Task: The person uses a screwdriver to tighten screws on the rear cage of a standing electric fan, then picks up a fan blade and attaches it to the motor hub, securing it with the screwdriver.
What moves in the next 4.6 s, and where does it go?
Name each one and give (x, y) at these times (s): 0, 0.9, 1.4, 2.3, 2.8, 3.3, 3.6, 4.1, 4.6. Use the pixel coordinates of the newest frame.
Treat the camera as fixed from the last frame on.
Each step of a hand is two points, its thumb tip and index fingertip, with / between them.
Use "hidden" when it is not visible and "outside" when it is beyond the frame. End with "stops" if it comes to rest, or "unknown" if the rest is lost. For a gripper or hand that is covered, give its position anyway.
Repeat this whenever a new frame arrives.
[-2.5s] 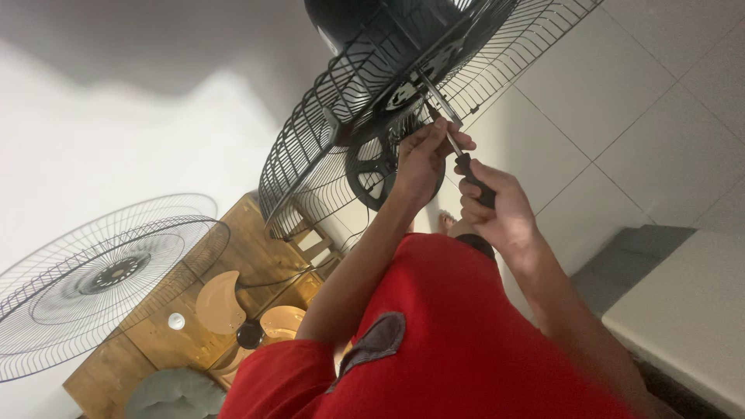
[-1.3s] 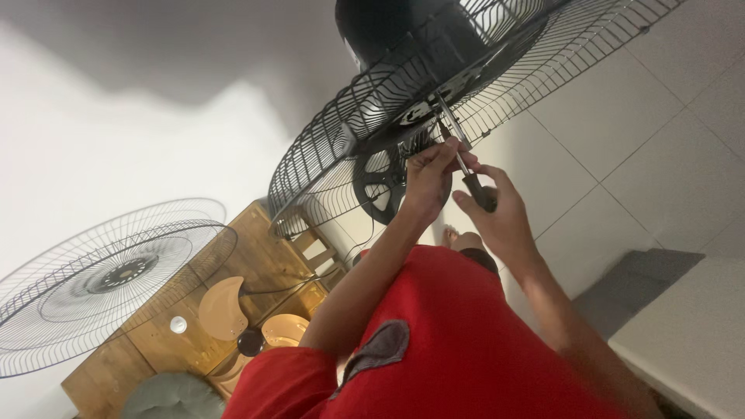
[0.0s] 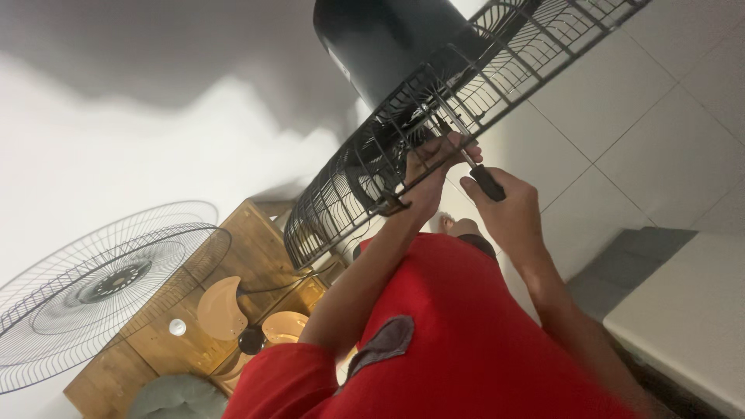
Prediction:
black-handled screwdriver: (473, 166) (469, 170) (473, 167) (474, 166) (473, 160) (471, 161) (470, 156) stops
right hand: (464, 181)/(471, 184) (480, 178)/(470, 179) (487, 169)/(469, 181) (483, 175)/(474, 177) (480, 173)/(474, 184) (486, 172)/(478, 173) (475, 172)/(469, 179) (483, 171)/(482, 173) (493, 156)/(474, 174)

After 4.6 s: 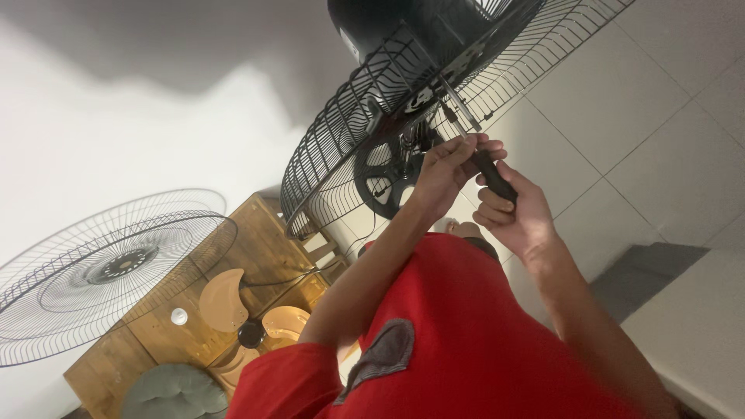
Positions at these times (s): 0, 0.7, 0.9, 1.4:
left hand: (467, 139)/(485, 140) (447, 155)/(467, 154) (401, 215)/(407, 218) (293, 12)/outside
right hand: (506, 162)/(485, 180) (482, 162)/(471, 179) (478, 169)/(475, 178) (479, 160)/(489, 151)

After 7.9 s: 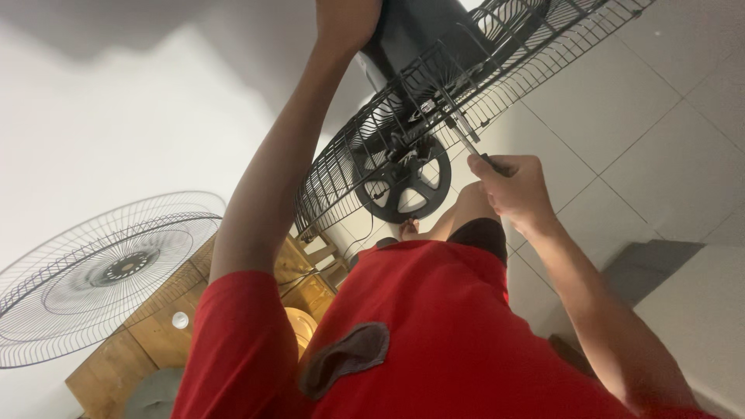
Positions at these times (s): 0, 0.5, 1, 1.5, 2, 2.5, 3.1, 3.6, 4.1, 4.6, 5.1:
black-handled screwdriver: (477, 154) (476, 155) (471, 155) (478, 155) (489, 158) (539, 152) (515, 196) (526, 238) (525, 245) (462, 311) (395, 355)
black standing fan with rear cage: hidden hidden hidden (438, 99) (448, 103) (447, 94) (371, 136) (372, 158) (383, 140) (430, 75) (430, 75)
right hand: (473, 161)/(476, 183) (473, 161)/(474, 170) (466, 164)/(478, 186) (474, 162)/(477, 187) (484, 165)/(485, 186) (534, 160)/(530, 179) (516, 200)/(518, 216) (527, 240)/(530, 254) (522, 247)/(528, 262) (466, 321)/(480, 321) (411, 357)/(402, 342)

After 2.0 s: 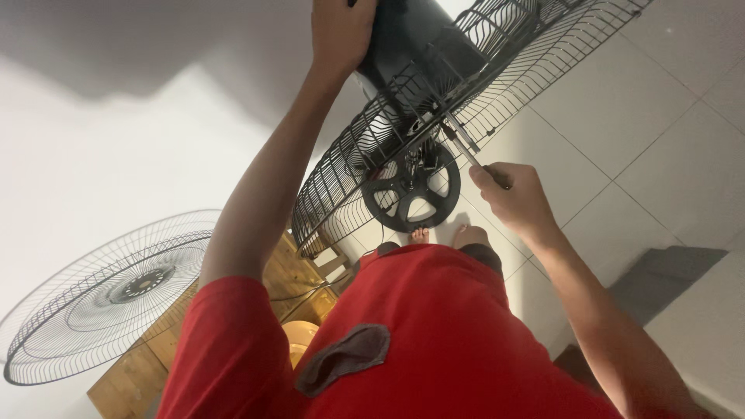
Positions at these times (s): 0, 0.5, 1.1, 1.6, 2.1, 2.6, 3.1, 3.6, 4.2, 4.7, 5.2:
black-handled screwdriver: (478, 163) (527, 155) (508, 199) (523, 239) (522, 246) (464, 315) (401, 362) (438, 245) (553, 139) (538, 98) (536, 91)
black standing fan with rear cage: (438, 112) (427, 106) (364, 152) (378, 178) (388, 164) (476, 76) stops
left hand: outside/(361, 0) (253, 60)/(286, 46) (224, 180)/(224, 160) (240, 233)/(245, 220) (262, 240)/(251, 227) (410, 292)/(408, 287) (436, 347)/(433, 337) (393, 341)/(391, 331) (480, 140)/(474, 133) (470, 100)/(481, 98) (468, 98)/(480, 99)
right hand: (474, 170)/(476, 190) (523, 163)/(521, 181) (508, 202)/(512, 219) (523, 241)/(528, 256) (519, 249)/(527, 263) (469, 325)/(483, 324) (417, 364)/(407, 349) (441, 256)/(451, 264) (554, 155)/(551, 154) (541, 110)/(538, 110) (539, 103)/(542, 102)

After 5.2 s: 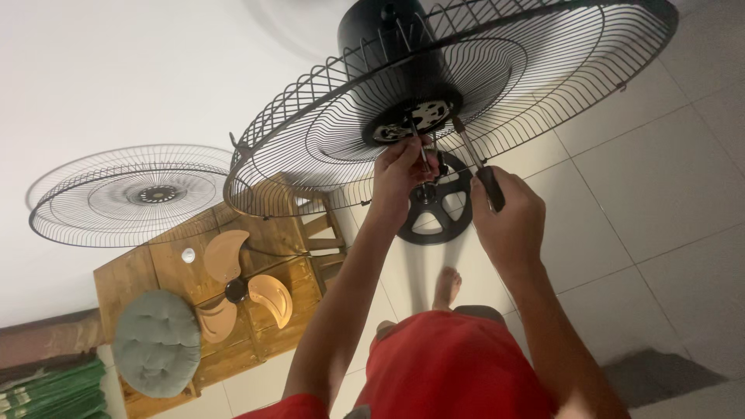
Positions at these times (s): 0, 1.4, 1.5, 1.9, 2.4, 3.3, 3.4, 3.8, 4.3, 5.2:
black-handled screwdriver: (480, 165) (448, 182) (442, 182) (432, 186) (437, 190) (448, 193) (447, 192) (447, 191) (443, 188) (450, 187)
left hand: (414, 139)/(428, 144) (385, 153)/(401, 152) (382, 159)/(399, 158) (373, 171)/(387, 170) (384, 175)/(399, 172) (390, 169)/(402, 168) stops
right hand: (475, 181)/(481, 180) (446, 196)/(452, 193) (438, 194)/(444, 191) (429, 196)/(435, 193) (432, 200)/(438, 204) (442, 205)/(446, 216) (442, 205)/(446, 218) (441, 202)/(446, 213) (437, 202)/(443, 199) (442, 201)/(446, 205)

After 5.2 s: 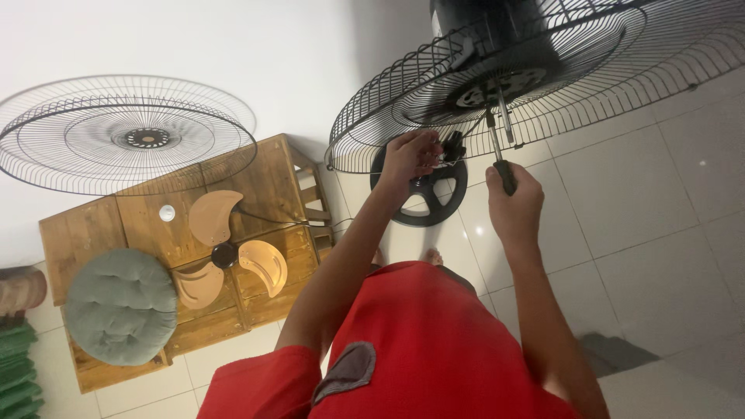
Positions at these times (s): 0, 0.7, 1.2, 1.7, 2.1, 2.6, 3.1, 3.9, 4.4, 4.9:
black-handled screwdriver: (499, 157) (488, 158) (487, 158) (488, 161) (490, 159) (483, 152) (491, 148) (549, 141) (545, 136) (542, 136)
left hand: (427, 134)/(437, 136) (435, 131)/(446, 131) (432, 132)/(443, 134) (431, 131)/(442, 133) (432, 131)/(443, 133) (435, 132)/(445, 134) (432, 132)/(443, 135) (464, 125)/(475, 129) (461, 122)/(473, 129) (454, 125)/(465, 130)
right hand: (490, 170)/(490, 176) (480, 172)/(484, 171) (479, 172)/(483, 173) (480, 175)/(485, 174) (480, 173)/(488, 170) (478, 166)/(485, 163) (485, 163)/(483, 168) (543, 157)/(556, 148) (538, 154)/(554, 140) (535, 155)/(550, 142)

